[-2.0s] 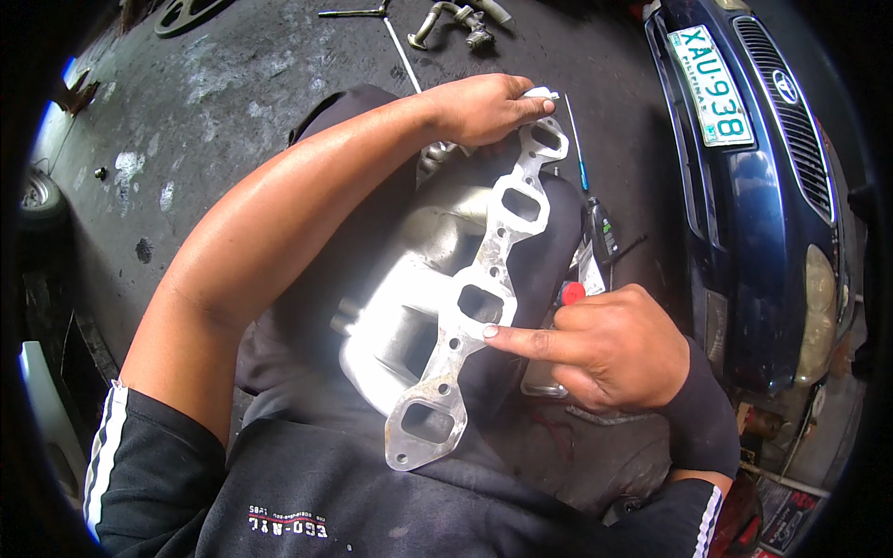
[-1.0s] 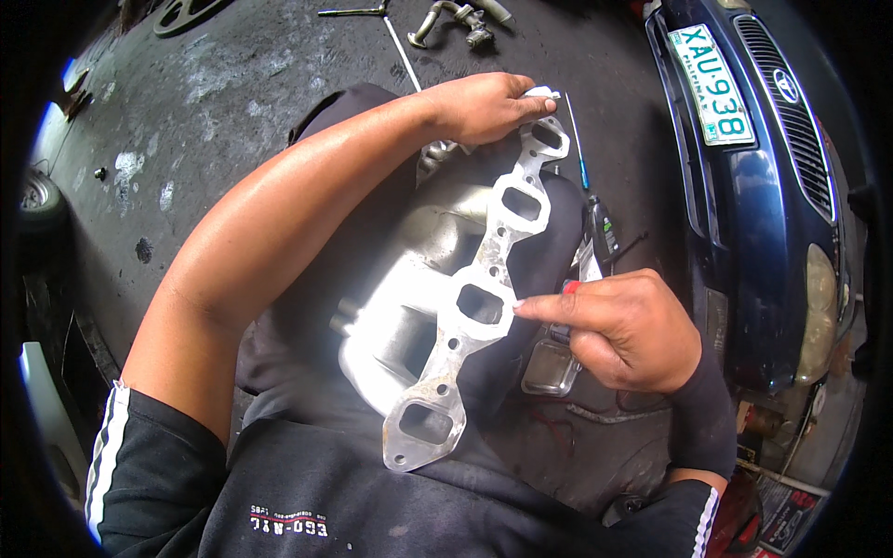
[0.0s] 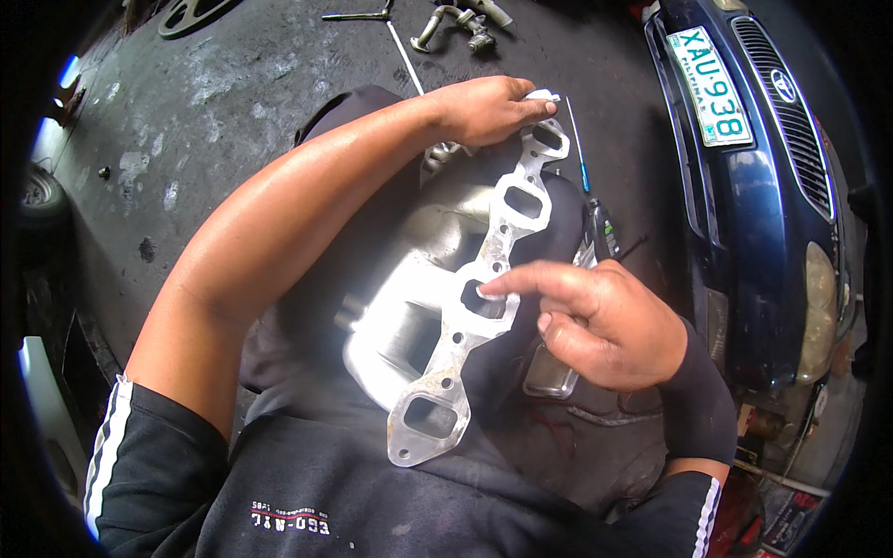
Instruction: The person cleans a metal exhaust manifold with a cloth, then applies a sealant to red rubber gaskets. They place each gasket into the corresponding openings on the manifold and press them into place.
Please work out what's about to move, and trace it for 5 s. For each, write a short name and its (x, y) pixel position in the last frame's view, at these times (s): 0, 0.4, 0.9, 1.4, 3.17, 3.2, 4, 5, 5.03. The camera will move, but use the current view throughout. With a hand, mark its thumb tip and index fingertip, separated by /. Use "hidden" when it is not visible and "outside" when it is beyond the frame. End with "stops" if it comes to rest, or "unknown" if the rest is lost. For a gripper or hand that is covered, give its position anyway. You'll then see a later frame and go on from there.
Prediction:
silver metal manifold: (456, 283) (457, 283) (459, 284) (461, 284) (457, 270) (456, 270) (455, 258) (442, 256) (442, 256)
white sealant tube: (541, 96) (541, 97) (542, 96) (542, 97) (527, 93) (527, 92) (520, 78) stops
small white tube cap: hidden (532, 299) (530, 261) (516, 318) hidden hidden hidden hidden hidden
left hand: (558, 110)/(527, 116) (558, 109)/(529, 119) (559, 110)/(535, 113) (559, 111)/(529, 116) (545, 104)/(522, 106) (544, 103)/(522, 106) (538, 90)/(516, 89) (512, 88)/(521, 83) (511, 88)/(522, 83)
right hand: (562, 318)/(496, 286) (516, 259)/(476, 206) (511, 225)/(471, 183) (496, 289)/(443, 227) (502, 444)/(499, 435) (501, 444)/(492, 441) (526, 451)/(497, 444) (521, 433)/(468, 418) (522, 431)/(471, 414)

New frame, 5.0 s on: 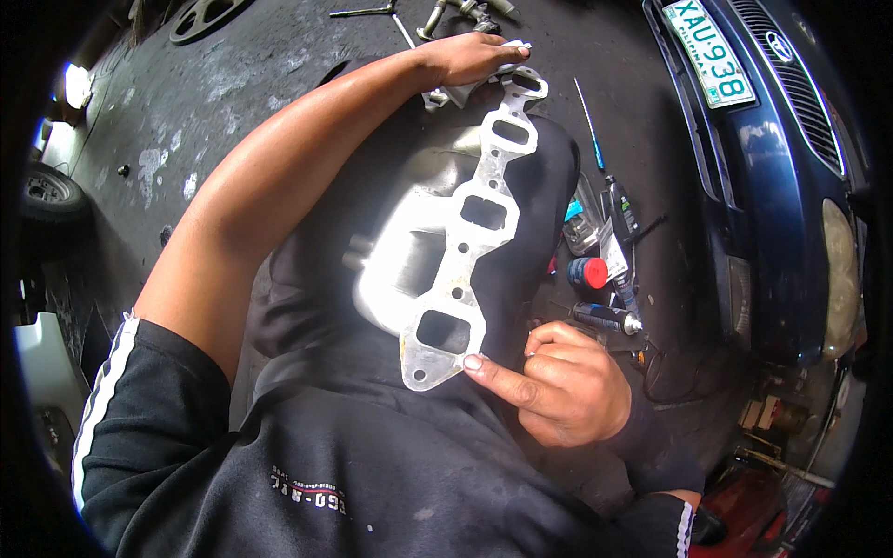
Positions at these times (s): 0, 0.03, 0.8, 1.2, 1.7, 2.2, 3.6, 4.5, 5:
small white tube cap: hidden hidden hidden (587, 106) (570, 129) hidden hidden hidden (589, 98)
left hand: (510, 56)/(521, 53) (510, 56)/(521, 53) (524, 55)/(517, 58) (533, 62)/(517, 63) (527, 68)/(521, 62) (535, 59)/(517, 57) stops
right hand: (537, 387)/(474, 357) (537, 384)/(477, 352) (527, 372)/(459, 302) (587, 91)/(561, 75) (567, 108)/(522, 63) (515, 362)/(434, 284) (497, 402)/(420, 356) (511, 384)/(439, 353) (586, 82)/(563, 63)

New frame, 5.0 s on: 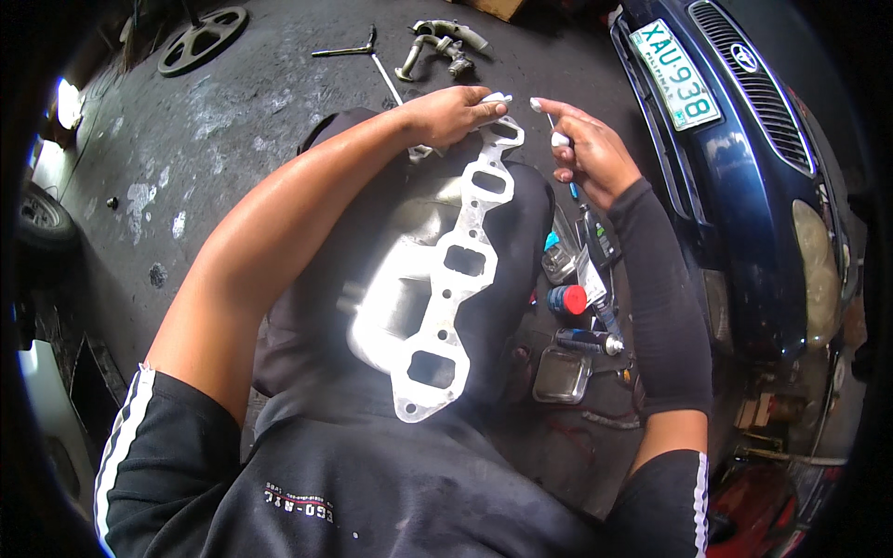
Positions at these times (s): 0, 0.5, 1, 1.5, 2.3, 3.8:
silver metal manifold: (438, 265) (446, 267) (443, 267) (441, 267) (436, 265) (440, 237)
white sealant tube: (494, 99) (493, 97) (492, 95) (493, 98) (502, 99) (566, 178)
small white tube cap: (560, 141) (551, 190) hidden hidden (584, 136) hidden
left hand: (511, 110)/(489, 103) (508, 114)/(496, 102) (512, 106)/(491, 101) (510, 105)/(492, 99) (508, 111)/(491, 105) (508, 84)/(502, 38)
right hand: (557, 127)/(535, 108) (554, 172)/(497, 138) (484, 398)/(431, 384) (518, 405)/(464, 388) (586, 134)/(594, 110) (574, 178)/(586, 181)

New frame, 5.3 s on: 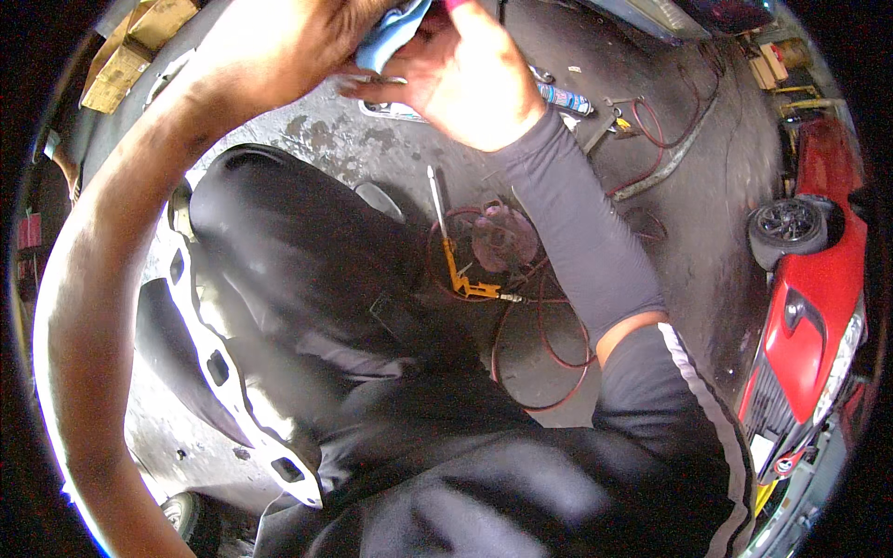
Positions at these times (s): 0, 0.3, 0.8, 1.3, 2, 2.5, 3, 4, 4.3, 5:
round red, blue and grey cloth: (395, 33) (212, 52) (107, 122) (250, 12) (288, 44) (330, 40) (397, 35) (354, 44) (430, 55) (290, 28)
black gasket with red rubber rings: hidden hidden (497, 192) (408, 110) (342, 125) (308, 119) outside outside outside outside
left hand: outside (176, 23)/(180, 26) (66, 176)/(55, 144) (129, 93)/(144, 58) unknown
right hand: outside/(364, 2) (484, 188)/(492, 185) (495, 171)/(499, 172) (383, 54)/(389, 49) (285, 27)/(309, 27) outside outside unknown

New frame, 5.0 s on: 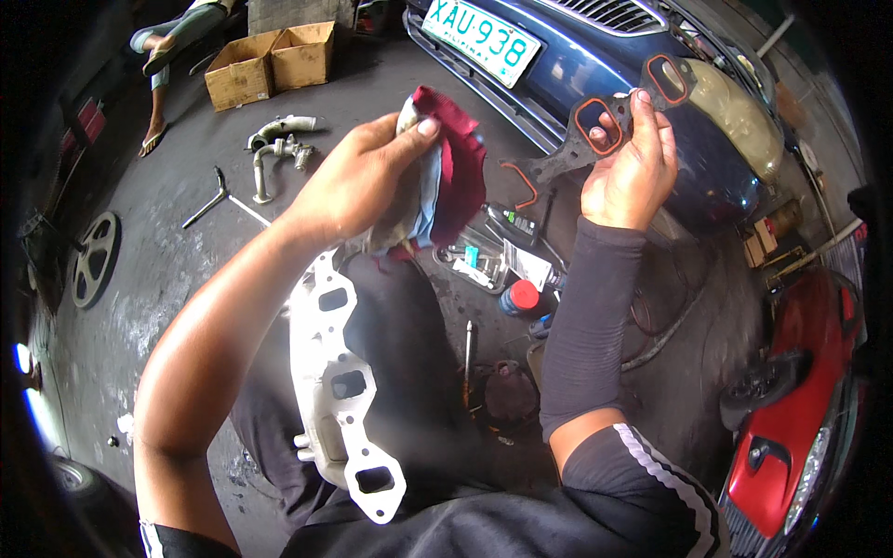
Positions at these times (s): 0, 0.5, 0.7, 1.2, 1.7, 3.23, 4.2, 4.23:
round red, blue and grey cloth: (435, 174) (342, 221) (160, 210) (169, 292) (185, 125) (365, 229) (385, 184) (385, 181)
black gasket with red rubber rings: (565, 153) (429, 113) (364, 159) (325, 236) (325, 252) (516, 287) hidden hidden
left hand: (438, 122)/(442, 139) (370, 161)/(360, 135) (301, 219)/(300, 201) (282, 320)/(282, 294) (155, 61)/(161, 65) (390, 170)/(362, 162) (365, 113)/(361, 122) (365, 108)/(362, 123)
right hand: (646, 94)/(638, 106) (533, 44)/(489, 63) (455, 80)/(409, 112) (393, 134)/(360, 132) (339, 136)/(314, 120) (414, 219)/(374, 212) (405, 136)/(385, 142) (406, 124)/(386, 130)

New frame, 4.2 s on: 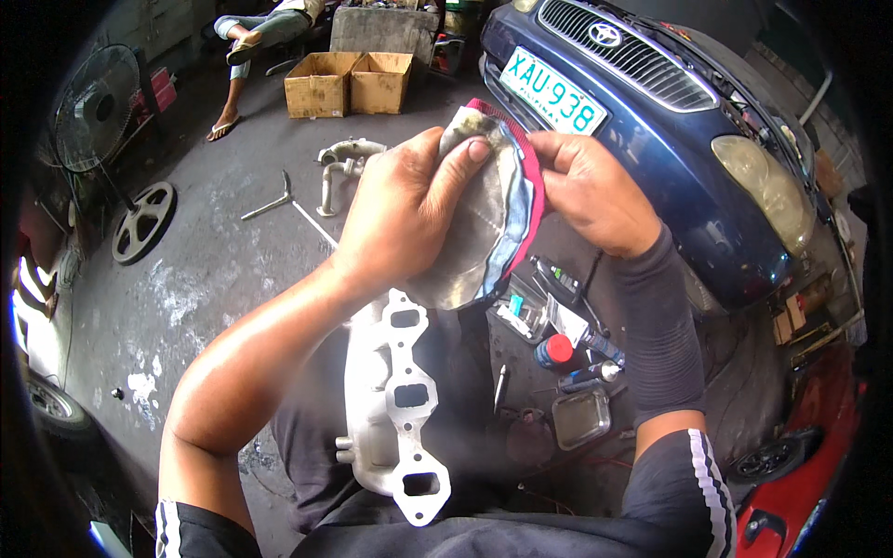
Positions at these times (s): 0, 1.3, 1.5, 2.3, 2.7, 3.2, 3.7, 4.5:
round red, blue and grey cloth: (481, 213) (401, 171) (462, 205) (303, 330) (301, 326) (323, 301) (325, 302) (333, 304)
black gasket with red rubber rings: hidden (450, 241) (480, 93) (419, 252) (394, 275) (377, 272) (377, 263) (385, 267)
left hand: (480, 150)/(467, 160) (367, 77)/(406, 86) (477, 124)/(469, 96) (385, 260)/(373, 248) (362, 251)/(341, 252) (365, 211)/(358, 218) (356, 212)/(357, 214) (340, 213)/(353, 224)
right hand: (507, 169)/(487, 171) (525, 98)/(511, 118) (500, 104)/(493, 124) (515, 91)/(497, 103) (453, 132)/(442, 138) (389, 186)/(390, 195) (375, 206)/(380, 206) (379, 215)/(382, 234)

